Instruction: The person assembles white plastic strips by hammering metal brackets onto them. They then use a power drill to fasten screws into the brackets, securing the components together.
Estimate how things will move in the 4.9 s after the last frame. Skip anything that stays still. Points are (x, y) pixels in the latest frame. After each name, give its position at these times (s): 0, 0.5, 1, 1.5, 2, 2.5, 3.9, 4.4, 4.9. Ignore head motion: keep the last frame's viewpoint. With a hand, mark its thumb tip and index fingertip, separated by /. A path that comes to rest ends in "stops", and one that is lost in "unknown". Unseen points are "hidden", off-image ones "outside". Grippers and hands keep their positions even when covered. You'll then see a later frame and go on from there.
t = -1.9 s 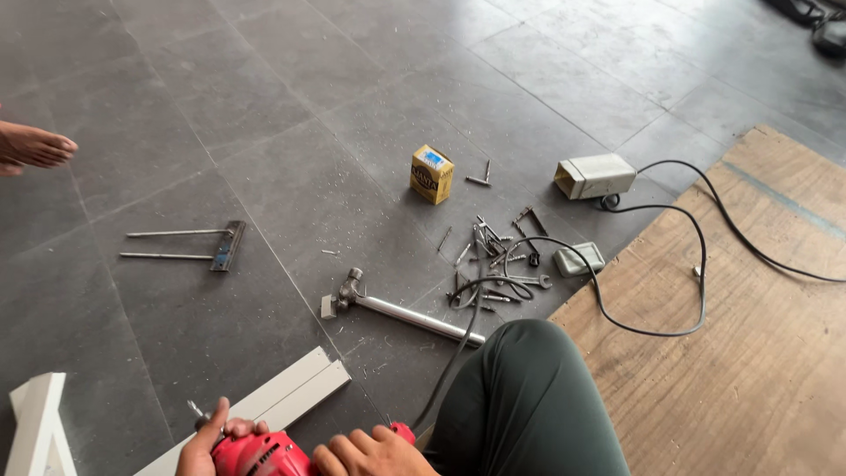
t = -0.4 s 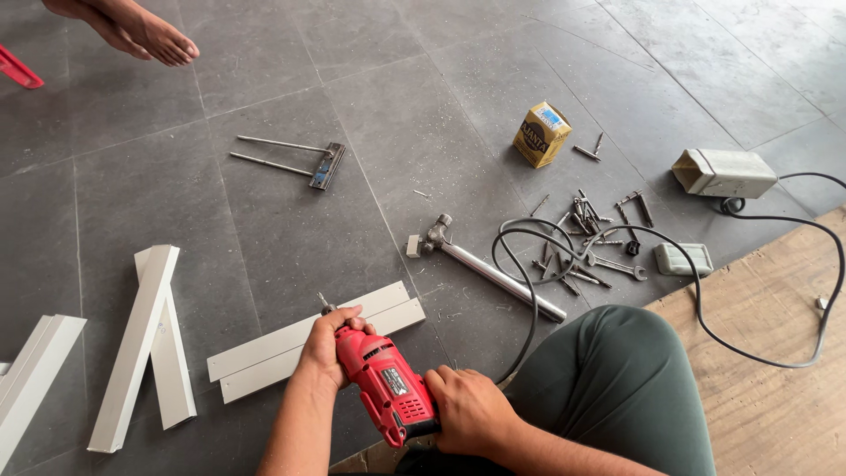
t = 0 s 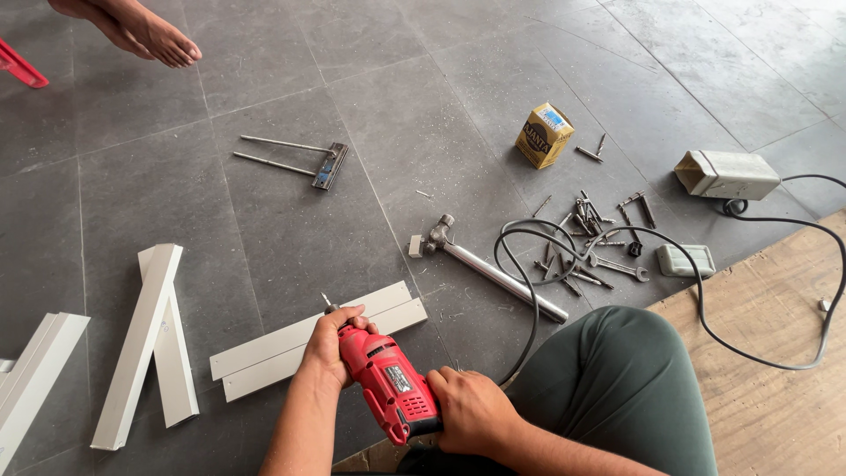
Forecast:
red power drill: (387, 378) (389, 379) (385, 374) (388, 378) (380, 380) (363, 396) (361, 387) (354, 380) (347, 383)
black power cord: (598, 238) (598, 238) (598, 238) (658, 267) (670, 252) (681, 242) outside stops
short silver drill bit: (325, 299) (297, 323) (297, 323) (297, 323) (297, 323) hidden hidden hidden hidden
left hand: (361, 306)/(355, 317) (361, 305)/(358, 316) (349, 297)/(350, 320) (348, 303)/(351, 317) (348, 314)/(352, 326) (323, 332)/(330, 346) (330, 328)/(338, 349) (327, 322)/(338, 323) (327, 326)/(336, 325)
right hand: (438, 428)/(437, 394) (439, 419)/(433, 385) (453, 312)/(458, 268) (618, 292)/(625, 297) (716, 267)/(676, 266) (595, 282)/(630, 227) (601, 237)/(595, 226) (585, 234)/(584, 221) (579, 233)/(586, 229)

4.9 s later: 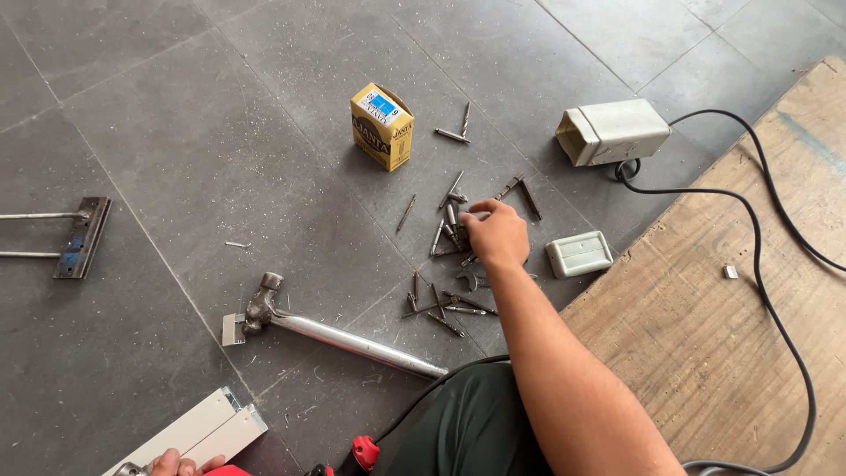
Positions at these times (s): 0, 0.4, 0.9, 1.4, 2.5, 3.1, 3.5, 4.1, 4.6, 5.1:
red power drill: (227, 472) (227, 467) (225, 471) (225, 472) (224, 461) (354, 448) (356, 448) (224, 472) outside outside
dark twist drill bit: hidden hidden hidden hidden (351, 228) (352, 203) (368, 194) (368, 193) (381, 202) (388, 236)
left hand: (178, 417)/(202, 401) (171, 413)/(194, 399) (170, 418)/(190, 432) (167, 412)/(180, 438) (168, 407)/(187, 434) (171, 415)/(186, 442) (173, 417)/(189, 444) (166, 414)/(179, 443) (163, 445)/(177, 456) (192, 415)/(203, 433)
right hand: (464, 219)/(473, 211) (461, 208)/(470, 200) (457, 212)/(465, 199) (411, 216)/(410, 199) (345, 234)/(339, 230) (346, 212)/(343, 211) (369, 200)/(353, 198) (370, 199)/(360, 195) (382, 207)/(383, 202) (515, 209)/(533, 202)

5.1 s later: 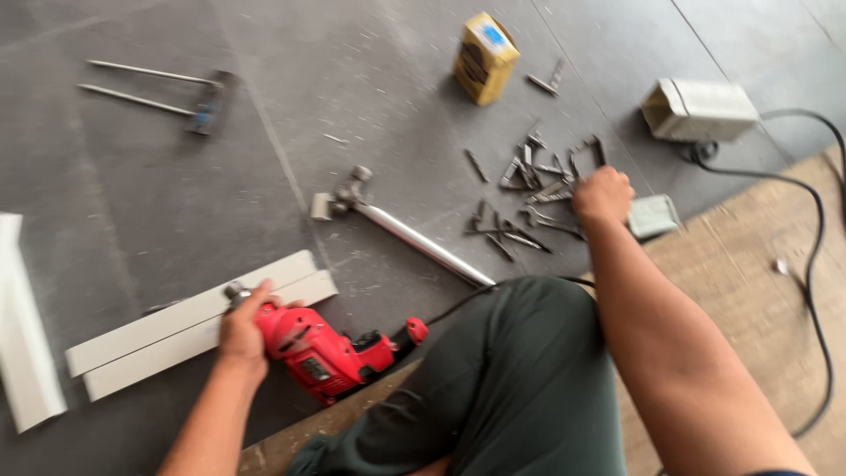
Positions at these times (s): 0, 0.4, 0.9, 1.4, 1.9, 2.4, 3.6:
red power drill: (315, 353) (333, 341) (348, 340) (352, 345) (359, 339) (358, 334) (283, 332)
long twist drill bit: (574, 168) (376, 165) (292, 235) (296, 238) (261, 221) (258, 238) (117, 264)
left hand: (265, 283)/(271, 301) (293, 276)/(297, 291) (321, 270)/(326, 283) (324, 271)/(329, 281) (332, 268)/(336, 281) (330, 262)/(337, 263) (219, 257)/(222, 284)
right hand: (582, 176)/(600, 174) (400, 177)/(392, 171) (324, 247)/(318, 247) (326, 246)/(317, 249) (289, 229)/(290, 222) (294, 249)/(296, 243) (361, 332)/(334, 305)

